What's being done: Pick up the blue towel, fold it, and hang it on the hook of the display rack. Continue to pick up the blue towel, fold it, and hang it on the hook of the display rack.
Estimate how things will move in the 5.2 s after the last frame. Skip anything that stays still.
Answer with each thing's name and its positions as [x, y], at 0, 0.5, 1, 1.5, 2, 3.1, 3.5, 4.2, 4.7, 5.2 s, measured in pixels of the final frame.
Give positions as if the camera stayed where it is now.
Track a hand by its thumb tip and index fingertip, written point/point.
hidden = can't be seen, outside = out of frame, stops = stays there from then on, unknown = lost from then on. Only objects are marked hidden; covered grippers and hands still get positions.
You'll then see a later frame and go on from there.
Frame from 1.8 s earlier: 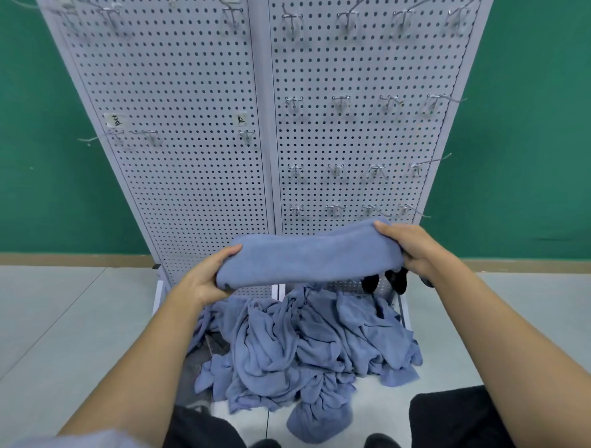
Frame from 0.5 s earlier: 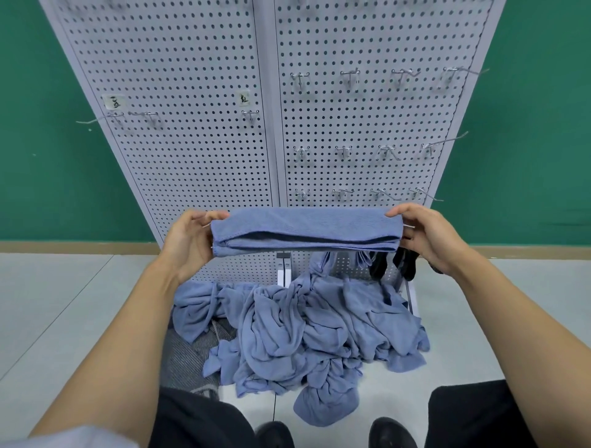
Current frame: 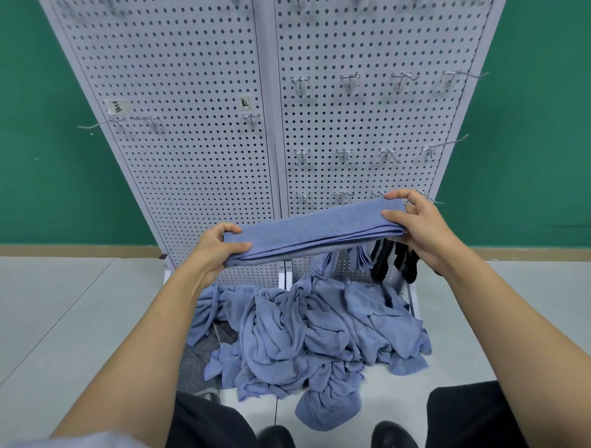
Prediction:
blue towel: [314, 231] [349, 241] [326, 201] [314, 241] [313, 244] [301, 224] [304, 231] stops
blue towel: hidden hidden hidden hidden hidden hidden hidden [322, 318] [320, 280] [354, 258]
left hand: [250, 245]/[241, 234] [299, 252]/[294, 229] [298, 233]/[296, 219] [292, 232]/[288, 223] [298, 266]/[297, 251] [296, 247]/[295, 235] [289, 268]/[285, 255] [307, 308]/[310, 311] [317, 242]/[320, 243] [365, 215]/[351, 210]
right hand: [383, 211]/[384, 201] [347, 191]/[344, 181] [363, 177]/[363, 170] [334, 240]/[333, 217] [329, 256]/[326, 246] [310, 250]/[313, 252] [330, 273]/[331, 268] [343, 314]/[337, 315] [350, 260]/[347, 262] [384, 189]/[376, 190]

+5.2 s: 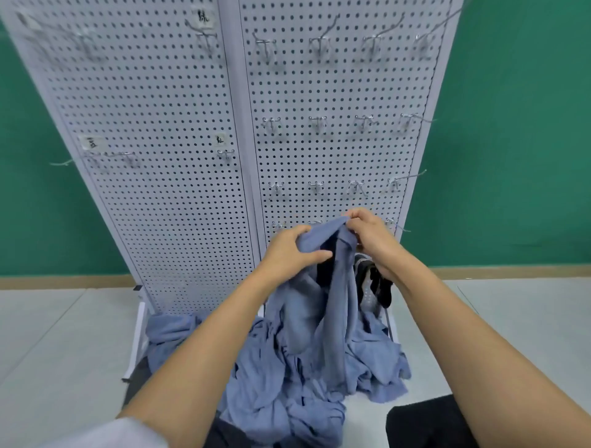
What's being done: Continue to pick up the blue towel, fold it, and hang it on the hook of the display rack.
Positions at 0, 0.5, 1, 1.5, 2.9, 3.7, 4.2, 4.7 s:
blue towel: [323, 291] [328, 314] [323, 290] [343, 292] [320, 301] [298, 301] [299, 302] [304, 304]
left hand: [332, 249]/[320, 244] [320, 248]/[322, 242] [306, 252]/[299, 261] [339, 272]/[335, 270] [277, 276]/[275, 285] [216, 235]/[225, 236] [224, 240]/[223, 243] [243, 262]/[242, 249]
right hand: [350, 224]/[342, 225] [309, 271]/[310, 274] [333, 247]/[330, 249] [339, 240]/[334, 245] [382, 230]/[374, 230] [363, 255]/[357, 261] [368, 250]/[365, 250] [367, 262]/[365, 246]

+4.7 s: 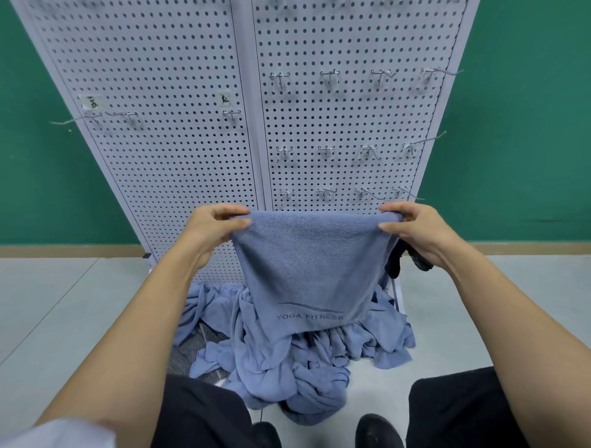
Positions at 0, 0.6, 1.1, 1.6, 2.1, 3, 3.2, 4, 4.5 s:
blue towel: [312, 268] [313, 264] [319, 278] [322, 277] [315, 272] [331, 271] [323, 281] [353, 186] [345, 237]
left hand: [250, 225]/[249, 211] [236, 214]/[233, 221] [266, 214]/[265, 217] [317, 208]/[317, 208] [315, 212]/[321, 211] [326, 216]/[329, 212] [317, 214]/[319, 209] [327, 258]/[330, 273] [269, 222]/[277, 238]
right hand: [378, 227]/[377, 210] [387, 212]/[394, 217] [367, 212]/[369, 216] [326, 209]/[328, 212] [350, 228]/[343, 213] [342, 241]/[344, 220] [336, 235]/[345, 239] [386, 67]/[394, 78] [432, 187]/[426, 203]

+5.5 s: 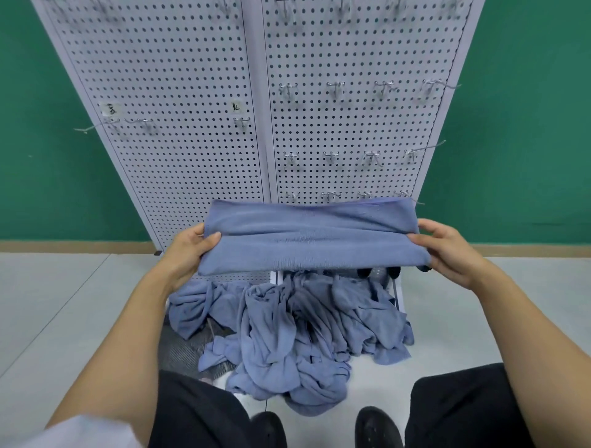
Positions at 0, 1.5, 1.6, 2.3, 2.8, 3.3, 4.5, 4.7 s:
blue towel: [312, 236] [389, 224] [389, 221] [410, 214] [439, 211] [433, 180] [414, 208] [414, 208]
left hand: [220, 236]/[229, 231] [324, 216]/[332, 212] [366, 210]/[357, 202] [368, 199]/[369, 182] [418, 221]/[416, 209] [409, 187]/[414, 178] [403, 217]/[395, 215] [405, 226]/[399, 230]
right hand: [405, 239]/[398, 229] [379, 161]/[382, 159] [386, 147]/[390, 146] [468, 210]/[463, 196] [450, 227]/[441, 210] [439, 190]/[439, 181] [422, 223]/[423, 219] [427, 228]/[427, 220]

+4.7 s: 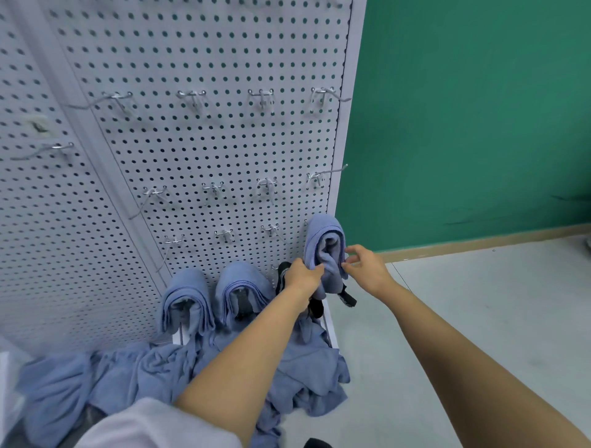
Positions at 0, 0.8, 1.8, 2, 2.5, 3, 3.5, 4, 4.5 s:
blue towel: [325, 245] [320, 281] stops
blue towel: hidden [232, 399] [266, 374] [260, 401] [171, 393] outside [95, 326] [175, 369] [164, 336]
left hand: [319, 265]/[314, 268] [184, 391]/[183, 395] [251, 371]/[234, 367] [247, 357]/[221, 363] [203, 320]/[184, 301] [84, 248]/[90, 275] [22, 174]/[77, 184] outside outside
right hand: [344, 264]/[345, 251] [251, 376]/[247, 377] [273, 349]/[271, 352] [267, 339]/[262, 340] [239, 205]/[235, 211] [197, 210]/[199, 208] [203, 268]/[210, 289] [307, 179]/[296, 182] [313, 179]/[320, 191]

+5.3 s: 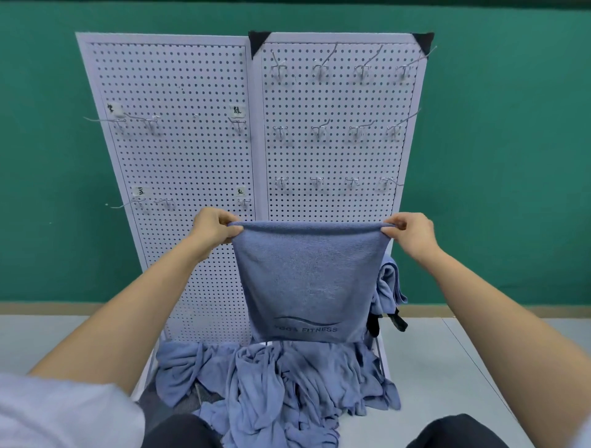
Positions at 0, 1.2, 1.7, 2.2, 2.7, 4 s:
blue towel: [309, 280] [306, 306] [301, 293] [306, 293] [307, 291] [319, 281]
left hand: [239, 230]/[241, 228] [305, 236]/[306, 237] [295, 230]/[302, 233] [271, 233]/[280, 230] [309, 224]/[319, 221] [263, 270]/[267, 272]
right hand: [383, 229]/[384, 228] [310, 241]/[309, 240] [329, 250]/[334, 233] [330, 237]/[326, 234] [323, 244]/[339, 248] [380, 245]/[376, 254]

